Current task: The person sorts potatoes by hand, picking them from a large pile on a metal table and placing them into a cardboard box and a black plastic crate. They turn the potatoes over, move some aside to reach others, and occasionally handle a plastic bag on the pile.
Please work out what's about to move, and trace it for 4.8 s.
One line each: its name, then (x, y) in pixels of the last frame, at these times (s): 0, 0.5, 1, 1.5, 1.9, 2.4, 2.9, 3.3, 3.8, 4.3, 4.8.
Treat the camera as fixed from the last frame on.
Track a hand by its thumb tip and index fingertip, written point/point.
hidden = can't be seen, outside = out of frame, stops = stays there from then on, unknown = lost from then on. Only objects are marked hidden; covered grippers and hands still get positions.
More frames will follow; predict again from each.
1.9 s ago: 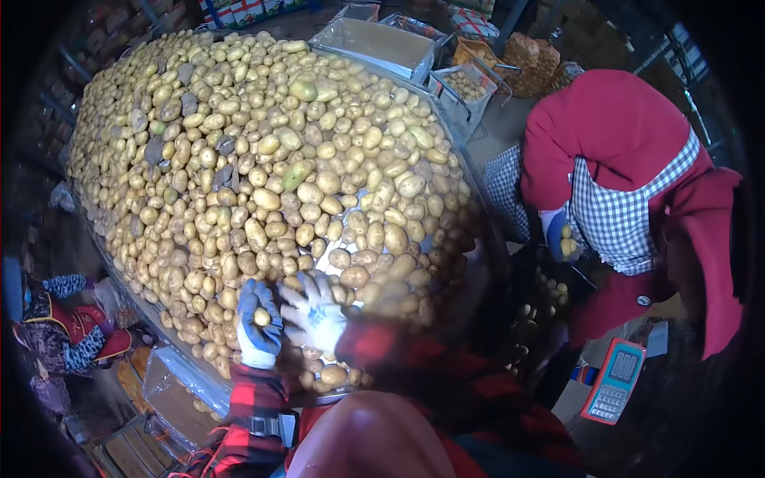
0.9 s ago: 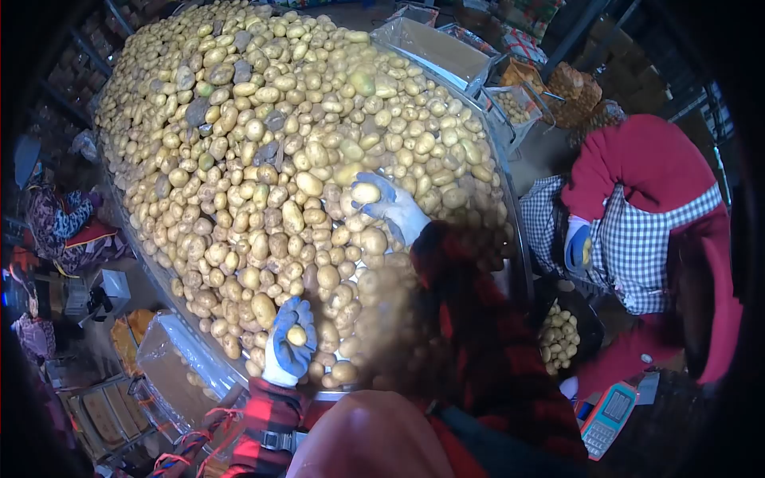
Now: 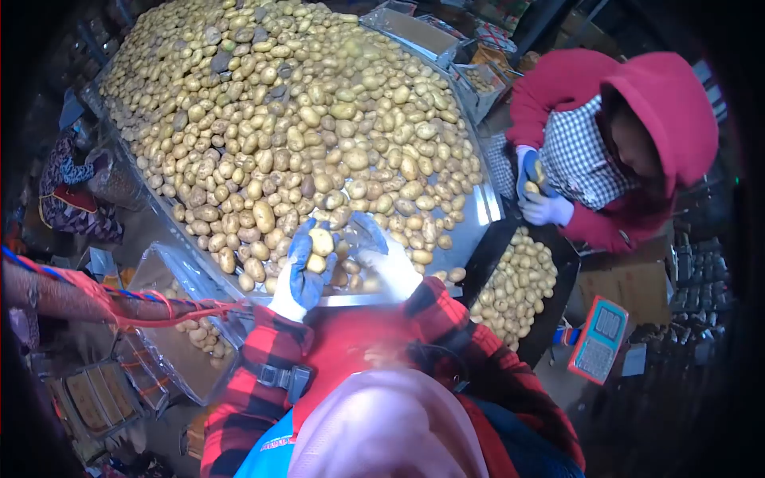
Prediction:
oval pale yellow potato: (320, 241) (362, 272) (346, 287) hidden hidden hidden hidden hidden hidden hidden hidden
small round yellow potato: hidden hidden hidden hidden hidden hidden hidden hidden (237, 130) (267, 167) (272, 260)
left hand: (302, 239)/(310, 220) (352, 272)/(352, 246) (340, 268)/(355, 263) (283, 270)/(285, 260) (281, 268)/(282, 258) (275, 256)/(273, 239) (273, 258)/(270, 243) (274, 261)/(269, 250) (273, 265)/(269, 253) (269, 222)/(254, 204) (259, 252)/(267, 236)
right hand: (357, 255)/(355, 218) (371, 291)/(361, 273) (508, 311)/(519, 297) (377, 245)/(378, 226) (291, 214)/(278, 208) (247, 153)/(242, 144) (245, 118)/(243, 110) (250, 95)/(247, 99) (243, 134)/(240, 129) (276, 172)/(268, 157) (314, 259)/(311, 227)

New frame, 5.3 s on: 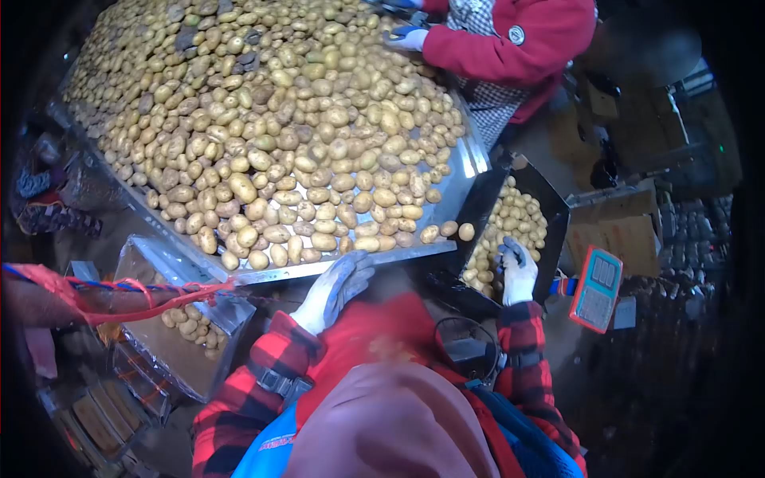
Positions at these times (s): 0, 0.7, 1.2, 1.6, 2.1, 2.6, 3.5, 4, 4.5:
large oblong yellow potato: (243, 188) (243, 188) (231, 168) (233, 147) stops
oblong pale potato: (207, 239) (207, 239) (207, 239) (207, 239) (207, 239) (207, 239) (207, 239) (226, 219) (258, 190)
left hand: (345, 261)/(361, 255) (293, 246)/(301, 239) (265, 252)/(267, 240) (265, 249)/(267, 235) (269, 255)/(267, 241) (253, 256)/(248, 243) (269, 245)/(251, 222) (258, 272)/(252, 261) (253, 262)/(248, 246)
right hand: (501, 250)/(501, 239) (423, 215)/(419, 199) (265, 176)/(245, 179) (268, 93)/(259, 93) (286, 232)/(276, 223) (277, 197)/(263, 182) (473, 228)/(478, 203) (208, 231)/(211, 228) (273, 174)/(247, 193)

